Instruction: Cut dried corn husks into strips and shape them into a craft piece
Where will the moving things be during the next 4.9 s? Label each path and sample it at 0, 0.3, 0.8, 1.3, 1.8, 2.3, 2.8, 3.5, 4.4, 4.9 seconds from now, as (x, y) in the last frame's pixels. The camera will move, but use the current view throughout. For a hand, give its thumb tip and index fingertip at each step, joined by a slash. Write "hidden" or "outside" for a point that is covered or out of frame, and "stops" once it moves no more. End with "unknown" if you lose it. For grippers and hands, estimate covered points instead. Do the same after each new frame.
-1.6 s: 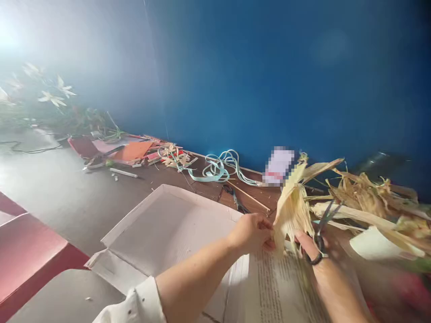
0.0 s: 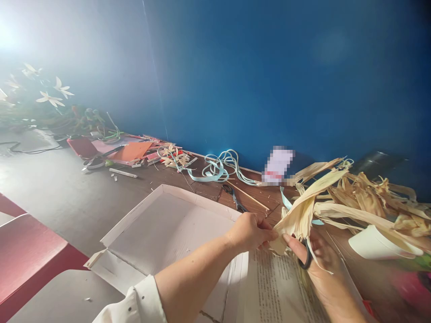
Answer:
dried corn husk with fringed edge: (302, 210) (303, 210) (295, 199) (292, 194) (246, 179) (254, 182) (257, 187) stops
black-handled scissors: (307, 251) (308, 249) (299, 244) (302, 242) (289, 243) (279, 249) (284, 247) stops
left hand: (277, 236)/(271, 237) (273, 240)/(270, 237) (277, 232)/(271, 233) (273, 229)/(271, 231) (252, 205)/(249, 206) (262, 213)/(257, 213) (266, 217)/(261, 217) (266, 216)/(261, 216) (265, 215)/(260, 215) (266, 210)/(262, 212)
right hand: (286, 237)/(287, 225) (286, 236)/(289, 225) (280, 239)/(284, 226) (283, 236)/(286, 225) (280, 239)/(276, 247) (266, 242)/(263, 248) (270, 240)/(265, 242) (268, 244)/(266, 244) (270, 241)/(267, 242) (267, 244)/(267, 246)

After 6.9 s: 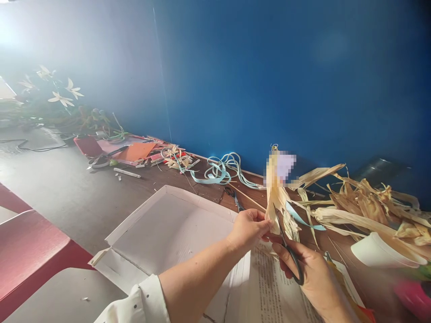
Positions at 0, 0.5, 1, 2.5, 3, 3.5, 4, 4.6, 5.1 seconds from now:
dried corn husk with fringed edge: (277, 196) (282, 198) (284, 198) (283, 197) (287, 199) stops
black-handled scissors: (287, 246) (287, 244) (288, 245) (291, 251) stops
right hand: (273, 246)/(269, 242) (272, 247)/(271, 244) (274, 244)/(279, 257) (273, 246)/(274, 252) (274, 248)/(277, 256) (275, 248)/(275, 249) (276, 247)/(281, 261) (276, 249)/(278, 251) (276, 247)/(274, 246)

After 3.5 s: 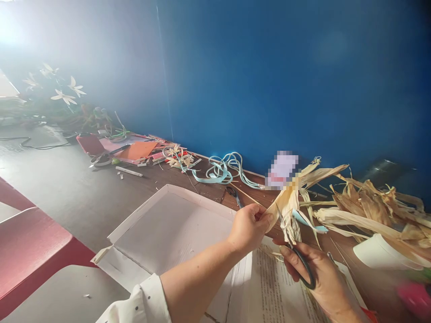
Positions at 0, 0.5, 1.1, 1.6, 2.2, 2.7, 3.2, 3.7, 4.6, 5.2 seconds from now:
dried corn husk with fringed edge: (288, 199) (289, 199) (289, 199) (289, 201) (289, 199) (285, 200) (278, 188) (281, 188) (272, 186) (271, 186)
black-handled scissors: (296, 253) (296, 253) (297, 252) (294, 251) (298, 252) (296, 249) (285, 252) stops
left hand: (272, 217)/(268, 222) (269, 216)/(266, 220) (276, 220)/(270, 222) (274, 222)/(270, 224) (274, 221)/(267, 224) (277, 230)/(273, 228) (269, 220)/(267, 219) stops
right hand: (277, 249)/(277, 250) (278, 247)/(283, 261) (279, 250)/(280, 252) (278, 247)/(276, 246) (281, 245)/(289, 267) (283, 244)/(286, 261) (276, 253)/(269, 253) (276, 251)/(269, 249) (275, 253)/(272, 249) (275, 252)/(272, 248)

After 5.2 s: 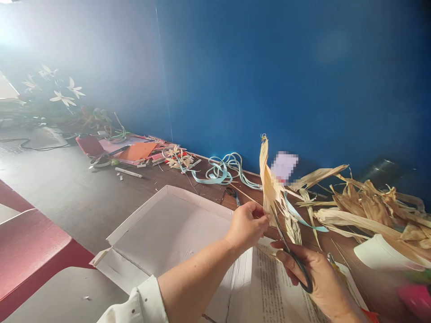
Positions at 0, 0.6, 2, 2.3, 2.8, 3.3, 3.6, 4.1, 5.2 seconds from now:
dried corn husk with fringed edge: (271, 187) (267, 191) (268, 194) (272, 199) (272, 200) (270, 204) (271, 204) (269, 204) (268, 208)
black-handled scissors: (288, 251) (288, 251) (287, 251) (289, 251) (290, 252) (291, 254) (292, 255) (293, 256) (295, 258)
right hand: (275, 253)/(272, 249) (276, 251)/(272, 248) (274, 250)/(270, 248) (275, 251)/(272, 248) (274, 254)/(273, 248) (273, 254)/(272, 251) (274, 255)/(281, 265) (275, 255)/(282, 264) (276, 251)/(271, 249)

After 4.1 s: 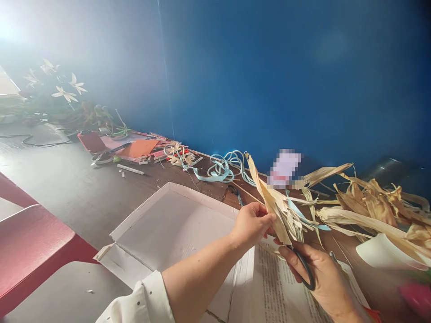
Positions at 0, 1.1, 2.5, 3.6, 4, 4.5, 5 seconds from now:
dried corn husk with fringed edge: (272, 202) (271, 206) (270, 208) (275, 211) (276, 214) (255, 198) (268, 201)
black-handled scissors: (296, 254) (297, 256) (299, 258) (320, 241) (316, 239) (313, 238) (322, 241)
left hand: (274, 216)/(271, 217) (279, 219)/(273, 219) (278, 224)/(277, 223) (277, 226)/(274, 226) (287, 223)/(279, 226) (264, 198)/(258, 206) (270, 216)/(262, 223)
right hand: (277, 253)/(285, 261) (279, 249)/(274, 246) (278, 249)/(294, 273) (295, 237)/(300, 230) (293, 243)/(298, 231) (291, 238)/(296, 230) (300, 233)/(301, 227)

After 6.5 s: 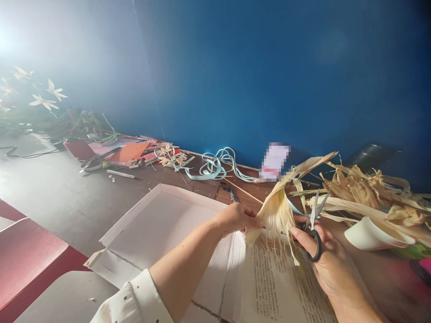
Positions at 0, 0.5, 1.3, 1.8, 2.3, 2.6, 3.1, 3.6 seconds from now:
dried corn husk with fringed edge: (276, 209) (277, 207) (251, 186) (233, 174) (232, 174) (232, 174) (234, 176) (240, 179)
black-handled scissors: (312, 229) (313, 229) (317, 227) (284, 239) (288, 240) (299, 243) (319, 251) (341, 259)
left hand: (263, 226)/(261, 227) (265, 224)/(262, 225) (250, 197)/(246, 201) (237, 185)/(235, 189) (237, 185)/(235, 189) (236, 185)/(235, 189) (238, 187)/(236, 191) (243, 193)/(241, 195)
right hand: (290, 228)/(293, 220) (291, 227)/(294, 219) (295, 221)/(296, 217) (279, 243)/(276, 234) (283, 244)/(278, 235) (286, 248)/(284, 237) unknown

